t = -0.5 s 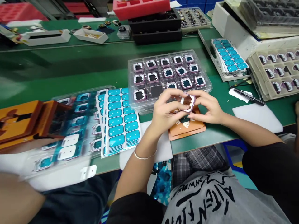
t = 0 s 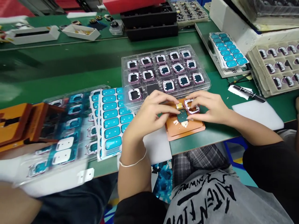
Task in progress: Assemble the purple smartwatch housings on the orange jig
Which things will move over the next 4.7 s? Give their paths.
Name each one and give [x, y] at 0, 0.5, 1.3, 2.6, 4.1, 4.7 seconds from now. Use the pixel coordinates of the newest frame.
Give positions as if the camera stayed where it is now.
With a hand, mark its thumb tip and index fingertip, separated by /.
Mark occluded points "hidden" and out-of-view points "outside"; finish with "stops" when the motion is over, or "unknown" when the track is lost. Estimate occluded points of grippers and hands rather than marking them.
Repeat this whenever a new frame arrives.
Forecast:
purple smartwatch housing: [192, 106] [186, 112] [182, 112] [150, 89] [149, 91] [149, 91]
left hand: [169, 109]/[182, 115] [183, 121]/[181, 107] [189, 122]/[186, 105] [158, 91]/[157, 91] [128, 110]/[118, 107] [129, 110]/[118, 109]
right hand: [186, 119]/[191, 110] [189, 119]/[187, 110] [185, 123]/[186, 109] [192, 113]/[190, 100] [193, 113]/[189, 102] [193, 114]/[189, 103]

